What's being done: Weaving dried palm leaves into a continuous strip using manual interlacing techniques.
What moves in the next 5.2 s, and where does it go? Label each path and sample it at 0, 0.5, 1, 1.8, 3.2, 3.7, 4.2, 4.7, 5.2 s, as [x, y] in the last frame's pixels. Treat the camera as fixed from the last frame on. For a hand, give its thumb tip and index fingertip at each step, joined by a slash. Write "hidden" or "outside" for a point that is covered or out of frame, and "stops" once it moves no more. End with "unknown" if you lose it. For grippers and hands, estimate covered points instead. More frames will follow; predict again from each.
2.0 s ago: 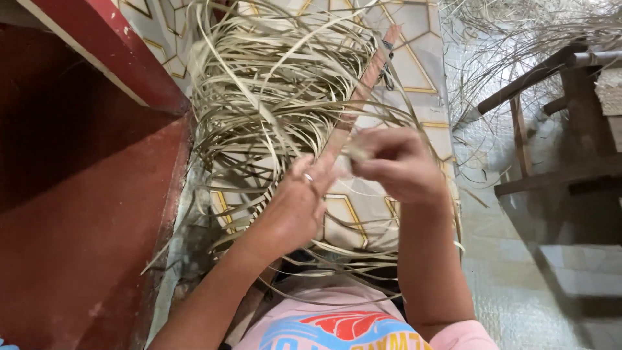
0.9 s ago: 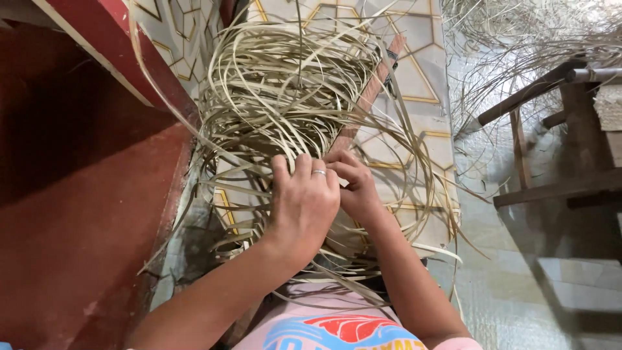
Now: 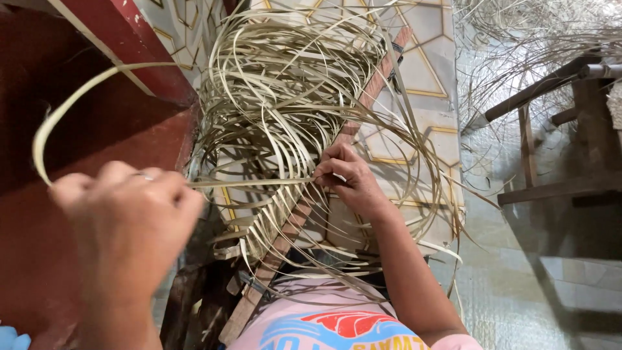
left hand: [178, 182]/[183, 203] [279, 188]/[276, 192] [282, 194]/[276, 202] [283, 201]/[274, 216] [285, 203]/[279, 213] [289, 193]/[287, 205] [269, 190]/[274, 191] [287, 196]/[286, 206] [287, 190]/[287, 182]
right hand: [319, 181]/[313, 176] [314, 179]/[314, 174] [324, 160]/[319, 149] [302, 157]/[305, 153] [293, 179]/[298, 171] [338, 236]/[355, 221] [296, 223]/[298, 216] [307, 187]/[304, 186] [294, 175]/[294, 169]

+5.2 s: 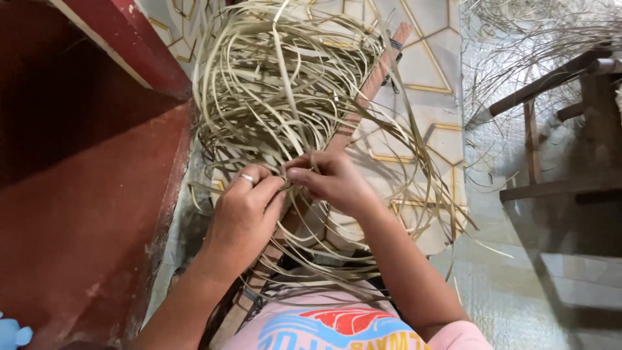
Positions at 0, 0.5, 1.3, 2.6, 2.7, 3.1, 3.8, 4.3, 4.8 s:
left hand: [283, 191]/[283, 184] [288, 199]/[288, 196] [290, 188]/[288, 195] [294, 183]/[292, 190] [291, 181]/[290, 186] [294, 183]/[295, 185] [298, 181]/[296, 184] [296, 173]/[299, 176] [293, 171]/[300, 176]
right hand: [291, 177]/[290, 170] [303, 166]/[311, 160] [305, 190]/[308, 194] [308, 198]/[315, 201] [302, 202]/[305, 202] [349, 158]/[355, 133] [304, 217]/[315, 206] [307, 185]/[314, 192] [318, 156]/[328, 137]

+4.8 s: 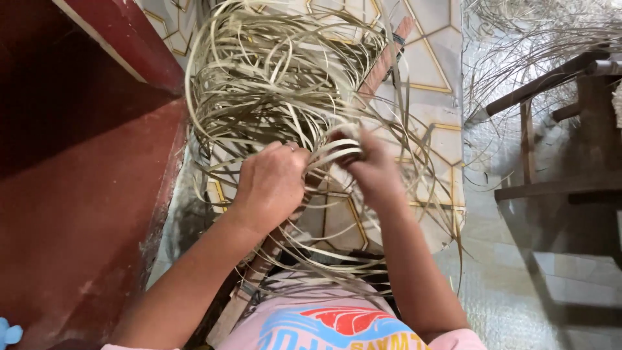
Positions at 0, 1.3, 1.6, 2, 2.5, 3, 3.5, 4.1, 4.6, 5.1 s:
left hand: [292, 171]/[299, 175] [301, 166]/[302, 171] [297, 170]/[300, 179] [297, 162]/[296, 171] [308, 165]/[300, 168] [304, 161]/[298, 164] [302, 158]/[299, 167] [302, 162]/[300, 165] [315, 161]/[305, 162] [318, 156]/[310, 159]
right hand: [319, 156]/[329, 137] [318, 180]/[318, 172] [340, 170]/[352, 139] [316, 156]/[319, 136] [325, 176]/[338, 162] [328, 181]/[325, 178] [329, 153]/[331, 153] [323, 156]/[321, 142] [356, 174]/[375, 126] [346, 163]/[352, 164]

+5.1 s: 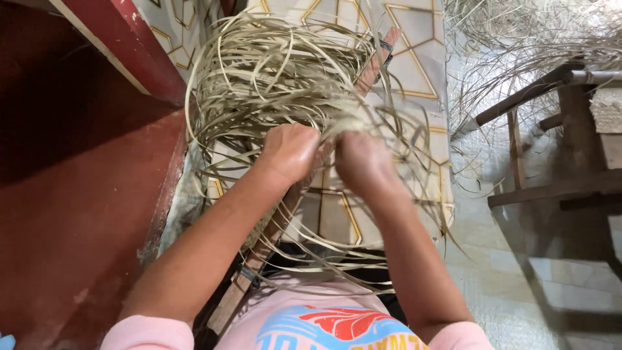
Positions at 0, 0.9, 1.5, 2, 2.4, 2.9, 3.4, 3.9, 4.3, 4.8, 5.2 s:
partly woven bundle of dried palm leaf strips: [280, 111] [293, 112] [292, 113] [283, 115] [283, 115] [278, 121] [278, 121] [281, 120] [283, 115] [278, 119] [275, 119]
left hand: [312, 154]/[305, 157] [311, 107]/[307, 86] [267, 68]/[274, 49] [289, 22]/outside [295, 103]/[315, 69] [320, 243]/[311, 224] [257, 166]/[243, 174] [190, 157]/[183, 155] [243, 179]/[281, 170] [252, 182]/[259, 184] [235, 193]/[237, 202]
right hand: [338, 158]/[344, 160] [357, 179]/[362, 153] [366, 182]/[373, 150] [384, 182]/[406, 171] [350, 169]/[339, 159] [348, 168]/[344, 161] [314, 163]/[313, 141] [315, 161]/[314, 141] [317, 163]/[306, 142] [301, 170]/[295, 164] [298, 167]/[293, 165]

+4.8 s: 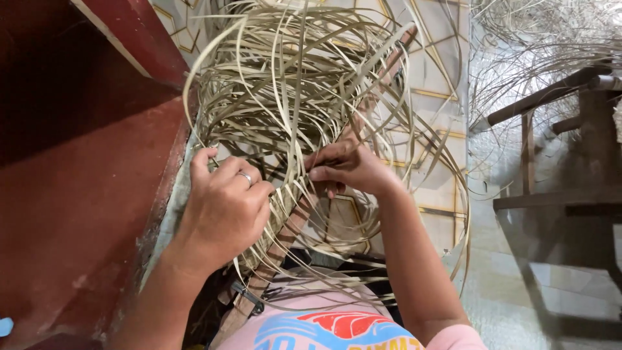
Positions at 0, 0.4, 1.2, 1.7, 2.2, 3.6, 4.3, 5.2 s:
left hand: [260, 191]/[268, 194] [243, 207]/[244, 215] [355, 226]/[355, 208] [320, 200]/[330, 188] [327, 256]/[326, 265] [175, 163]/[181, 162] [279, 189]/[273, 197] [285, 192]/[290, 197]
right hand: [313, 177]/[306, 169] [310, 173]/[304, 170] [328, 144]/[330, 137] [307, 159]/[306, 156] [499, 189]/[496, 132] [318, 182]/[318, 179] [336, 151]/[334, 138] [303, 173]/[304, 168]

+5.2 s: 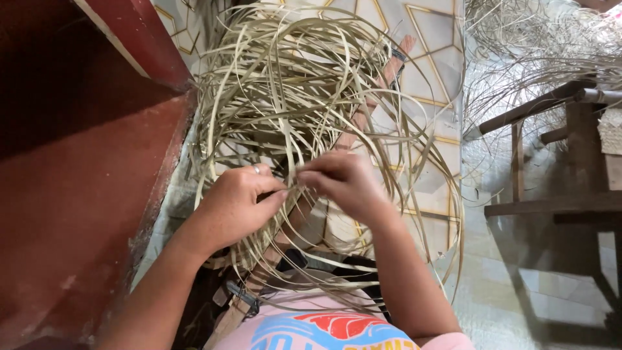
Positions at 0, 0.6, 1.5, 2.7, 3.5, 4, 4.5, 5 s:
partly woven bundle of dried palm leaf strips: [290, 124] [290, 124] [288, 128] [290, 127] [292, 125] [293, 127] [291, 139] [302, 133]
left hand: [282, 194]/[287, 199] [292, 197]/[293, 201] [284, 194]/[275, 192] [283, 191]/[282, 185] [293, 199]/[288, 195] [297, 195]/[297, 188] [292, 198]/[295, 192] [296, 194]/[286, 197]
right hand: [300, 176]/[301, 170] [323, 261]/[332, 258] [290, 221]/[290, 216] [330, 169]/[332, 148] [310, 155]/[312, 148] [332, 218]/[338, 199] [291, 216]/[295, 212] [355, 169]/[368, 154]

